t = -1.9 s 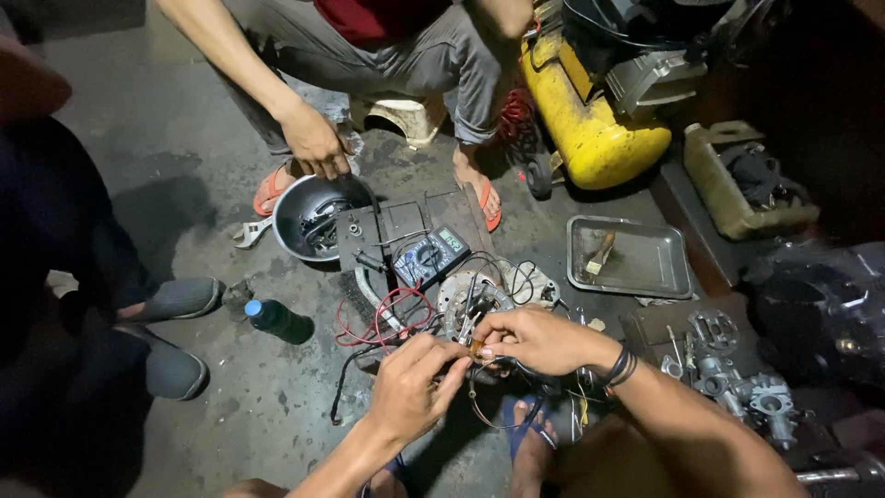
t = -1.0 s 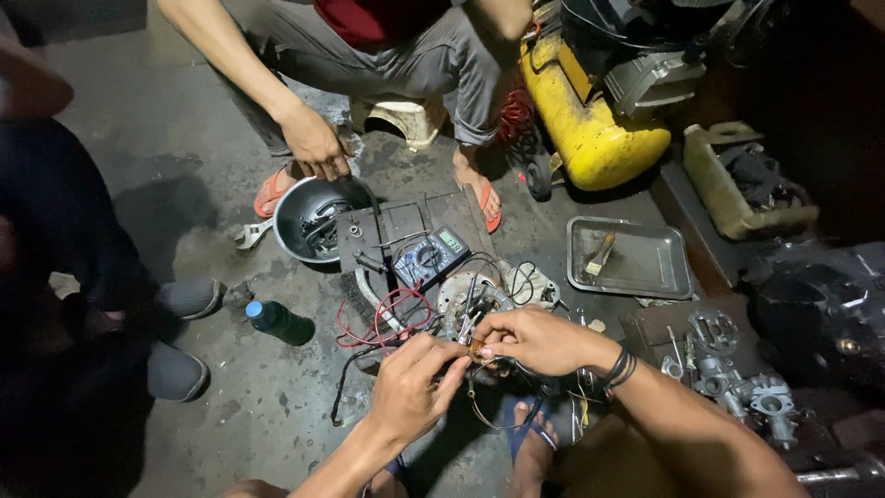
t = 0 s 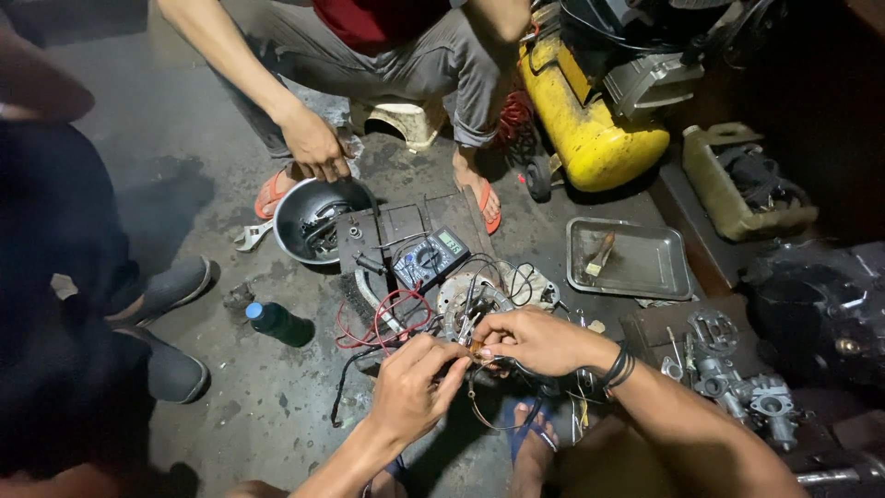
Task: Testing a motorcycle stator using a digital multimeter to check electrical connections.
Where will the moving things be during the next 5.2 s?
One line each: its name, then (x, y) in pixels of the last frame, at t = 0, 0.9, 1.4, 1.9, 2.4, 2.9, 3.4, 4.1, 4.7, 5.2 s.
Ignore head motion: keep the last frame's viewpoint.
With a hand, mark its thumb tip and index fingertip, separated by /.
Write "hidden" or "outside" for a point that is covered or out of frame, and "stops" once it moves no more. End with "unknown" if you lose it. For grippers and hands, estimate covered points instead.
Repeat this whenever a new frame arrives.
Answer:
copper stator coil with wire harness: (477, 350) (481, 319) (471, 336) (470, 338) (471, 339) (471, 339) (477, 320) (481, 308) (474, 300) (477, 301)
red multimeter probe: (405, 335) hidden hidden hidden hidden hidden hidden hidden (437, 331) hidden
black multimeter probe: (470, 297) (480, 297) (497, 294) (496, 294) (493, 297) (493, 296) (486, 280) (484, 279) (486, 268) (488, 266)
left hand: (466, 359)/(463, 353) (434, 340)/(437, 324) (457, 360)/(456, 347) (460, 363)/(461, 351) (461, 365)/(462, 354) (461, 365)/(464, 354) (450, 349)/(447, 329) (455, 336)/(454, 319) (470, 322)/(461, 304) (453, 316)/(464, 304)
right hand: (483, 353)/(479, 352) (487, 318)/(495, 317) (484, 333)/(471, 313) (482, 337)/(469, 316) (483, 335)/(474, 323) (484, 336)/(475, 322) (492, 308)/(485, 300) (495, 304)/(480, 295) (481, 298)/(482, 283) (482, 297)/(484, 279)

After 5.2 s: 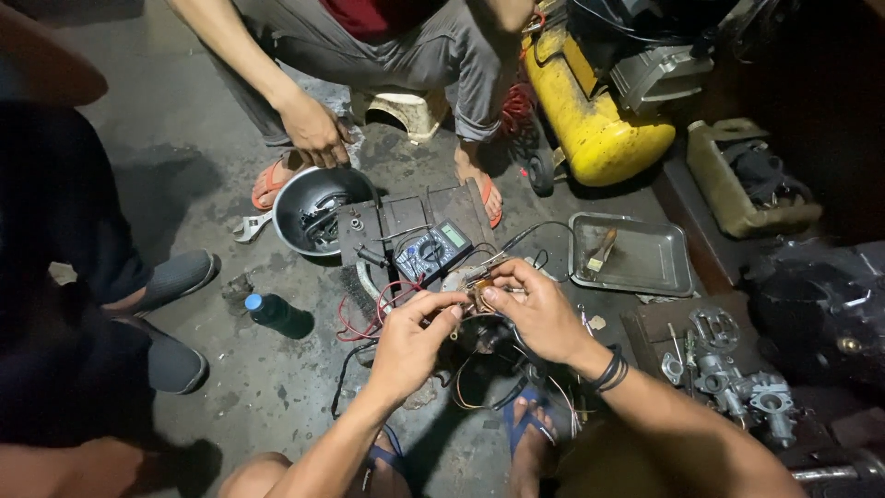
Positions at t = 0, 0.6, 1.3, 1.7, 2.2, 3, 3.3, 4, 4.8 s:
copper stator coil with wire harness: (481, 295) (480, 293) (476, 296) (477, 303) (477, 313) stops
black multimeter probe: (492, 260) (494, 261) (493, 262) (496, 268) (501, 275) stops
left hand: (457, 310)/(468, 298) (459, 314)/(470, 298) (470, 320)/(464, 308) (466, 323)/(460, 317) (467, 333)/(467, 329) (470, 341)/(468, 339) (470, 341)/(468, 339) (470, 337)/(469, 332) (471, 336)/(469, 332)
right hand: (486, 291)/(488, 273) (487, 293)/(488, 279) (483, 294)/(488, 275) (486, 300)/(486, 284) (487, 313)/(478, 307) (488, 322)/(478, 318) (487, 320)/(477, 319) (487, 315)/(480, 316) (488, 314)/(479, 312)

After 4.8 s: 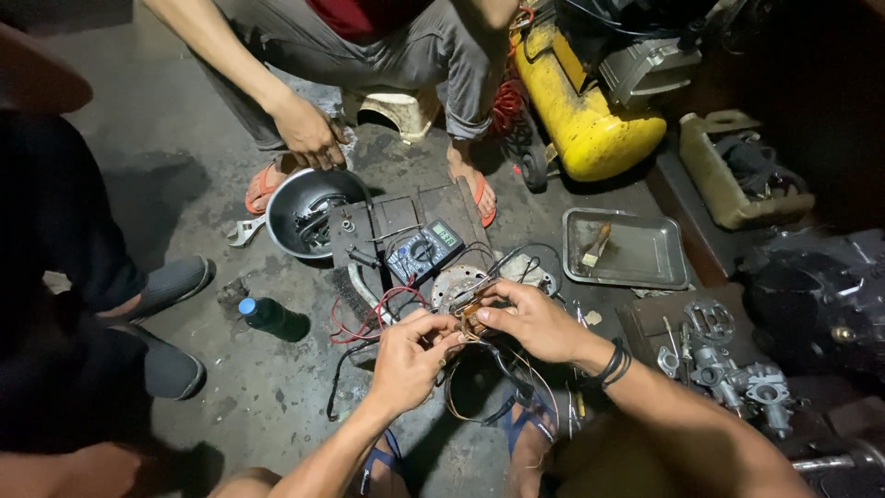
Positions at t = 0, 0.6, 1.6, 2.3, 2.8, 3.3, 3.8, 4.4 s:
copper stator coil with wire harness: (469, 315) (470, 315) (469, 317) (469, 316) (470, 317) (470, 316) (469, 315) (448, 327)
black multimeter probe: (489, 275) (489, 275) (488, 276) (489, 276) (489, 276) (489, 276) (488, 275) (469, 292)
right hand: (479, 312)/(471, 310) (478, 313)/(471, 311) (477, 314)/(471, 313) (477, 314)/(470, 312) (477, 315)/(469, 312) (477, 314)/(470, 311) (478, 314)/(469, 311) (471, 346)/(456, 314)

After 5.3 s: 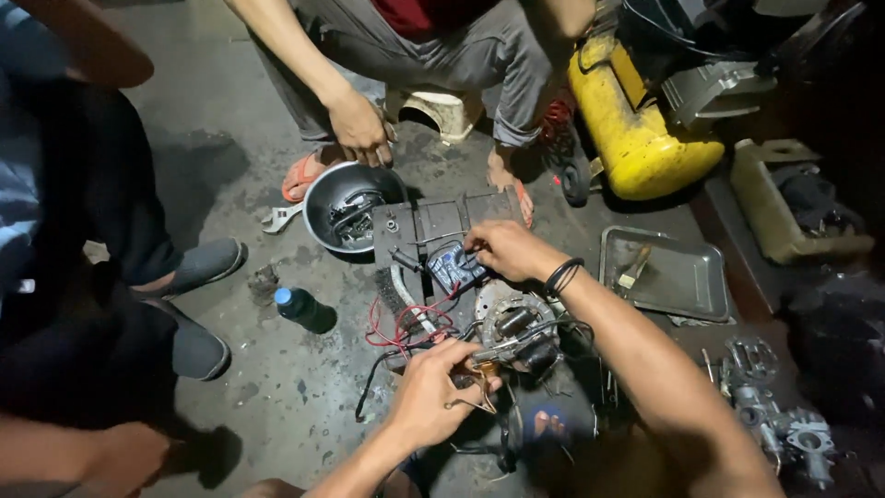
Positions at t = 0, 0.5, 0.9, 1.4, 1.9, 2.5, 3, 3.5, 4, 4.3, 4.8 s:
copper stator coil with wire harness: (483, 367) (483, 371) (485, 366) (485, 366) (487, 366) (519, 320) (540, 300) (535, 303) (528, 312) (530, 334) (522, 347)
black multimeter probe: (520, 339) (522, 339) (523, 335) (522, 335) (525, 336) (530, 279) (541, 278) (551, 277) (550, 282) (546, 303) (542, 316)
left hand: (497, 380)/(484, 347) (500, 379)/(487, 354) (500, 377)/(490, 360) (500, 377)/(488, 351) (501, 378)/(489, 349) (530, 334)/(507, 301) (491, 306)/(512, 280) (529, 328)/(526, 301) (525, 338)/(525, 327) (521, 356)/(519, 355) (507, 363)/(500, 363)
right hand: (477, 256)/(468, 248) (467, 266)/(469, 256) (463, 267)/(472, 261) (466, 265)/(469, 259) (472, 260)/(464, 253) (537, 340)/(521, 306) (558, 299)/(533, 290) (540, 314)/(529, 300) (529, 329)/(517, 312) (530, 344)/(527, 339) (521, 351)/(527, 360)

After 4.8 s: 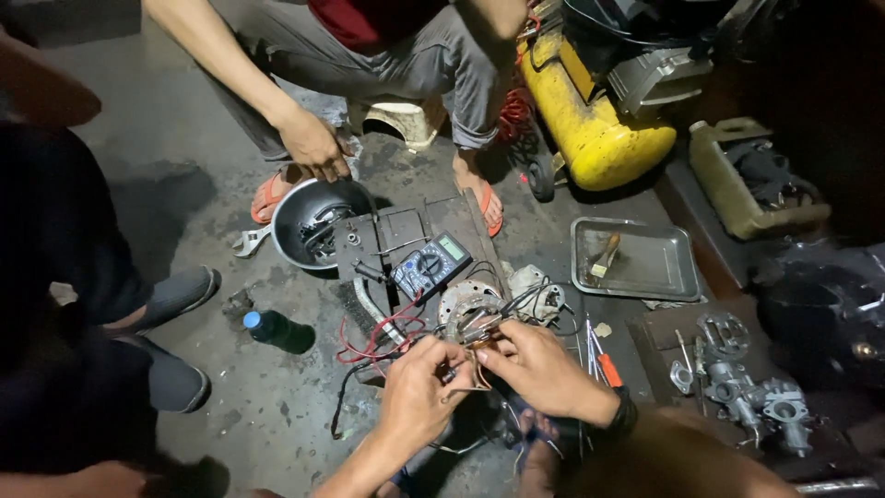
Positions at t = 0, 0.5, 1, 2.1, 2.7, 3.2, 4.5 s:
left hand: (468, 365)/(463, 365) (465, 367)/(460, 365) (459, 358)/(452, 365) (465, 357)/(448, 335) (466, 358)/(447, 342) (466, 354)/(446, 346) (465, 355)/(447, 350)

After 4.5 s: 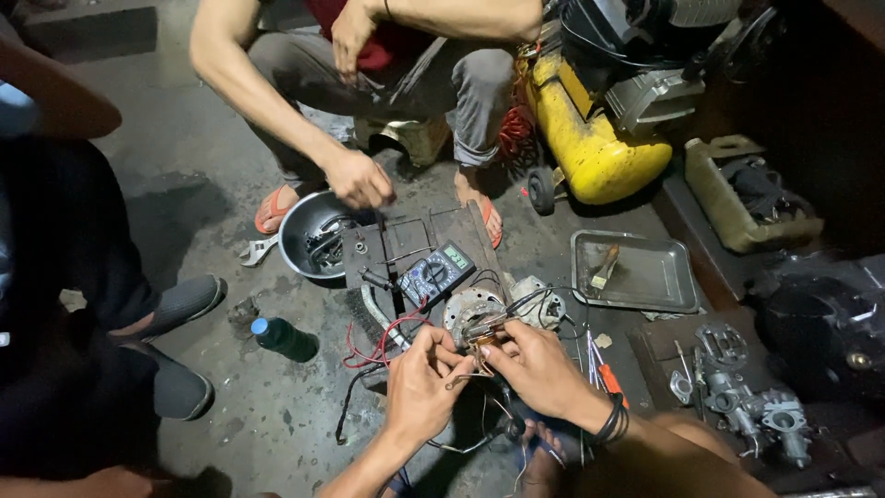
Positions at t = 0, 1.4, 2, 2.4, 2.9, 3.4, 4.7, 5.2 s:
left hand: (472, 359)/(453, 353) (470, 359)/(452, 357) (470, 359)/(452, 358) (470, 355)/(451, 354) (470, 358)/(462, 353) (471, 365)/(464, 359) (488, 386)/(478, 360) (482, 387)/(472, 362)

